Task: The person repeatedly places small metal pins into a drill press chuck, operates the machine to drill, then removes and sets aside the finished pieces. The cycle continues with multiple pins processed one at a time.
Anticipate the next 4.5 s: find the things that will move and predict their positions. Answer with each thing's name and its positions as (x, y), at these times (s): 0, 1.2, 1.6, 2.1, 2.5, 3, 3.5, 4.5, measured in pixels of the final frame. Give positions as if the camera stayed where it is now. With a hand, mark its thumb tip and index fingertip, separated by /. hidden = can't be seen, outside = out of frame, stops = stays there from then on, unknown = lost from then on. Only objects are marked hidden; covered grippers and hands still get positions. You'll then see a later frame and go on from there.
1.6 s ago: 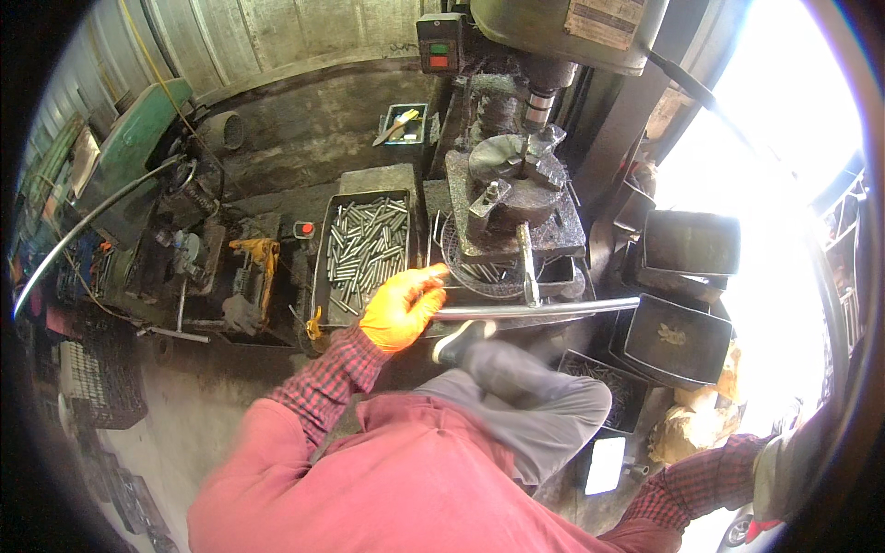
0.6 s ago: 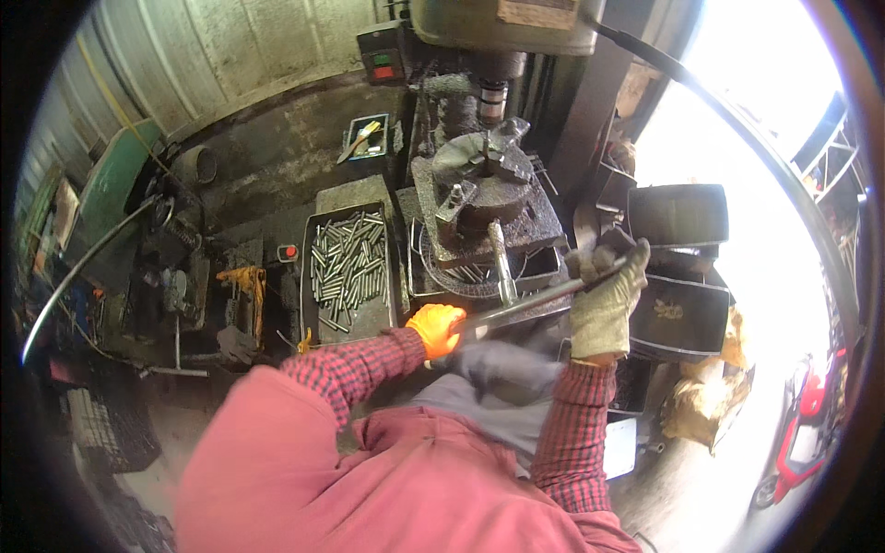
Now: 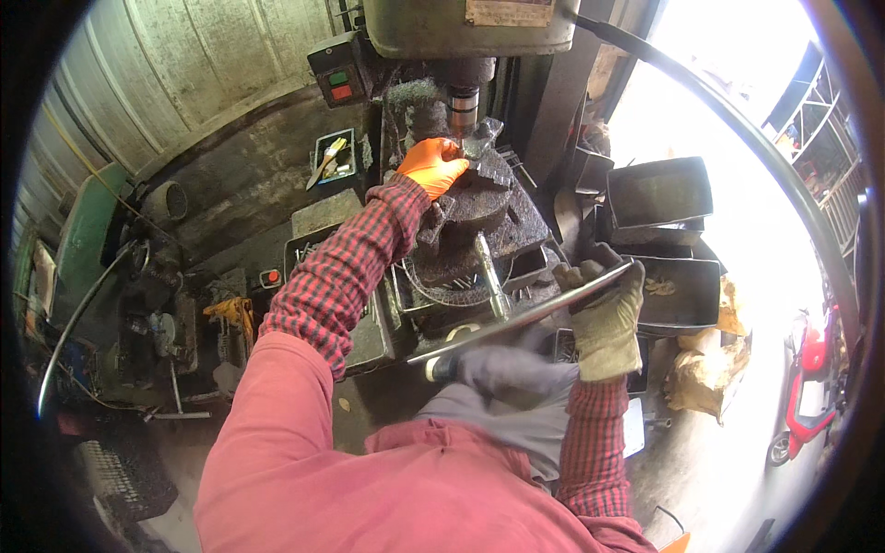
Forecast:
small metal pin: (460, 158) (430, 144) (402, 135) (440, 139) (451, 152) (455, 156) (457, 155) (457, 168)
left hand: (468, 166)/(458, 156) (422, 140)/(423, 138) (396, 142)/(391, 142) (437, 139)/(437, 132) (448, 157)/(444, 155) (456, 165)/(449, 162) (460, 166)/(450, 163) (361, 311)/(390, 307)
right hand: (644, 254)/(602, 243) (576, 354)/(604, 325) (583, 357)/(603, 332) (593, 385)/(612, 363) (563, 383)/(583, 353) (519, 315)/(510, 290) (524, 343)/(537, 293) (557, 267)/(590, 281)

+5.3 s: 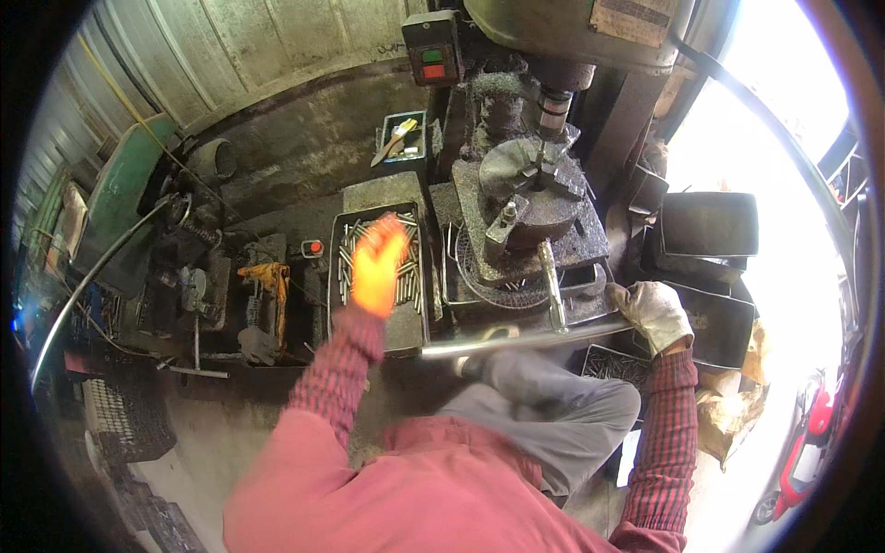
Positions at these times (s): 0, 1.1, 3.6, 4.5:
long steel drill press feed lever: (802, 180) (802, 180) (769, 217) (753, 231)
left hand: (397, 233)/(395, 219) (369, 140)/(365, 143) (441, 356)/(441, 352) (432, 363)/(430, 358)

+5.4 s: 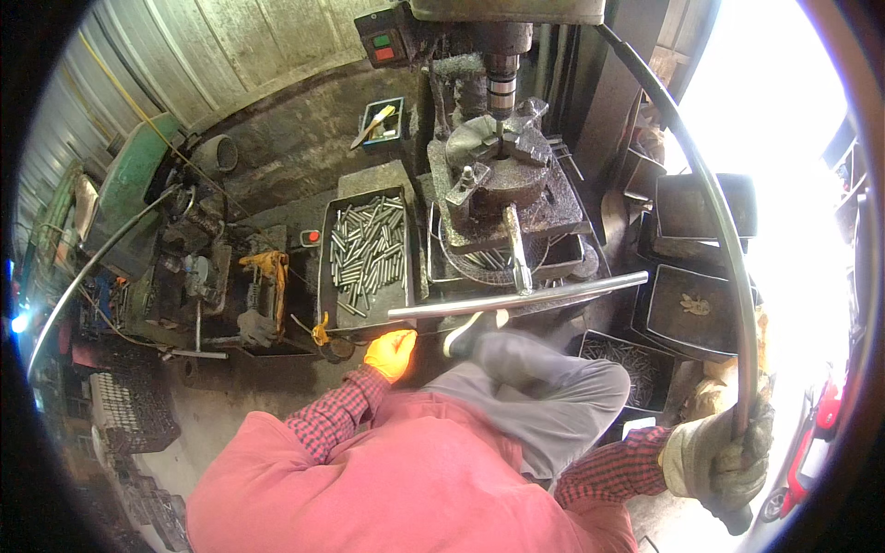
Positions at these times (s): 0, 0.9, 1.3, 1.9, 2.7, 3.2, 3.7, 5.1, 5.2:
steel T-handle chuck key: (526, 299) (526, 299) (526, 299) (526, 299) (526, 299) (526, 299) (528, 296) (529, 297) (520, 250)
long steel drill press feed lever: (712, 191) (737, 189) (751, 187) (760, 184) (773, 173) hidden hidden (791, 125) (791, 125)
left hand: (411, 337)/(412, 335) (414, 334)/(415, 333) (415, 337)/(415, 336) (416, 336)/(416, 335) (415, 337)/(416, 336) (382, 286)/(388, 278) (453, 329)/(452, 285) (364, 243)/(355, 241) (362, 246)/(353, 244)
right hand: (756, 483)/(730, 476) (792, 479)/(774, 467) unknown

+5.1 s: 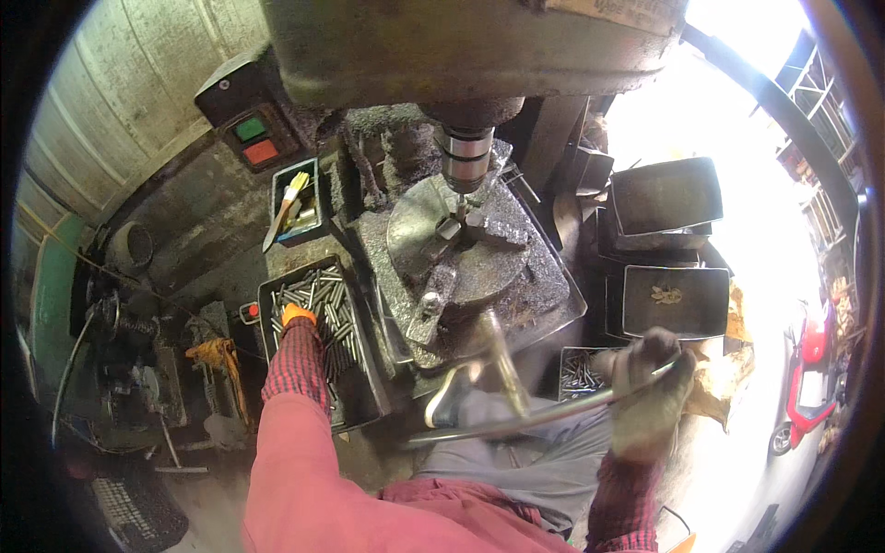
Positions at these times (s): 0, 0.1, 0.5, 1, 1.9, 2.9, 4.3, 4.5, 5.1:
steel T-handle chuck key: (527, 420) (521, 415) (524, 399) (515, 391) (519, 403) (532, 410) (505, 407) (510, 413) (515, 415)
long steel drill press feed lever: (802, 135) (802, 135) (802, 135) (802, 135) (802, 135) (802, 135) (802, 135) (802, 135) (789, 202)
small metal pin: hidden hidden (283, 326) (426, 193) (458, 196) hidden (447, 212) stops
left hand: (308, 314)/(298, 313) (307, 317)/(297, 315) (294, 331)/(291, 319) (423, 186)/(427, 181) (462, 202)/(450, 193) (451, 211)/(436, 173) (355, 405)/(378, 383) (332, 361)/(343, 342) (286, 221)/(254, 215)
right hand: (689, 361)/(644, 348) (560, 470)/(524, 439) (562, 392)/(576, 353) (519, 404)/(538, 353) (447, 446)/(448, 411) (539, 407)/(558, 381) (576, 394)/(599, 364) (577, 391)/(584, 351) unknown

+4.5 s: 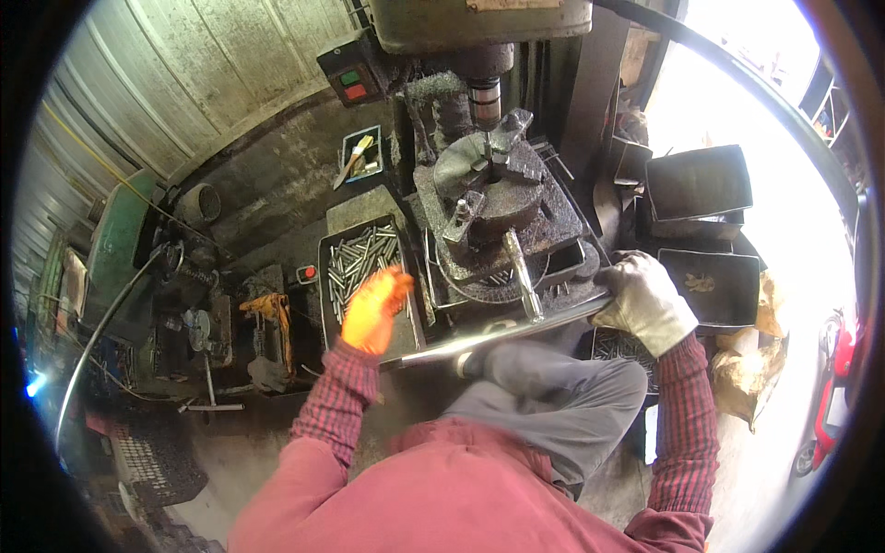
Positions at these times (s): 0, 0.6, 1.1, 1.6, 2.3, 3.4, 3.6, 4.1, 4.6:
long steel drill press feed lever: (774, 105) (775, 150) (769, 201) (762, 220) (738, 187) (743, 217) (743, 221) (767, 229) (800, 261)
left hand: (388, 279)/(399, 269) (356, 177)/(326, 173) (342, 192)/(315, 183) (338, 240)/(320, 225) (386, 316)/(400, 308) (398, 320)/(414, 311) (399, 320)/(414, 310) (414, 322)/(418, 307) (404, 324)/(412, 310)

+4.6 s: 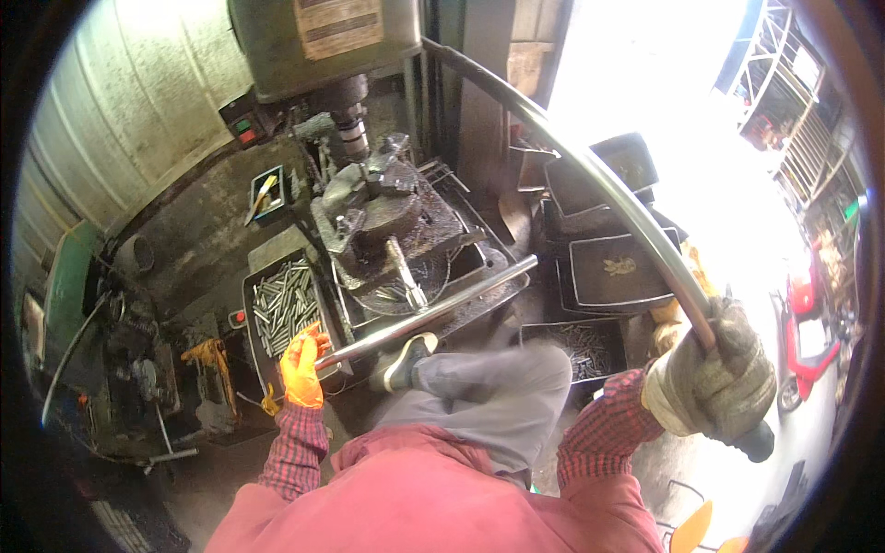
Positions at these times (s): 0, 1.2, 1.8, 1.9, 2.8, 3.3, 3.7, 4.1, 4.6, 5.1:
steel T-handle chuck key: (422, 314) (422, 314) (422, 314) (424, 316) (434, 318) (417, 312) (405, 303) (421, 316) (430, 318) (430, 318)
long steel drill press feed lever: (602, 177) (617, 140) (651, 128) (651, 125) (616, 76) stops
small metal pin: (366, 181) (366, 181) (366, 181) (366, 181) (366, 181) (366, 181) (368, 171) (370, 172) (335, 168) (341, 161)
left hand: (308, 337)/(316, 325) (314, 336)/(322, 324) (335, 341)/(332, 322) (353, 349)/(343, 323) (375, 362)/(381, 351) (350, 255)/(341, 243) (381, 175)/(375, 176) (376, 177)/(371, 177) (327, 174)/(325, 175) (346, 163)/(346, 154)
right hand: (759, 434)/(740, 401) (800, 387)/(798, 328) (829, 359)/(833, 301) (831, 345)/(833, 290) (559, 239)/(523, 233) (524, 215)/(478, 224) (341, 364)/(340, 313) (422, 341)/(437, 280) (511, 323)/(529, 287) (508, 348)/(525, 314)

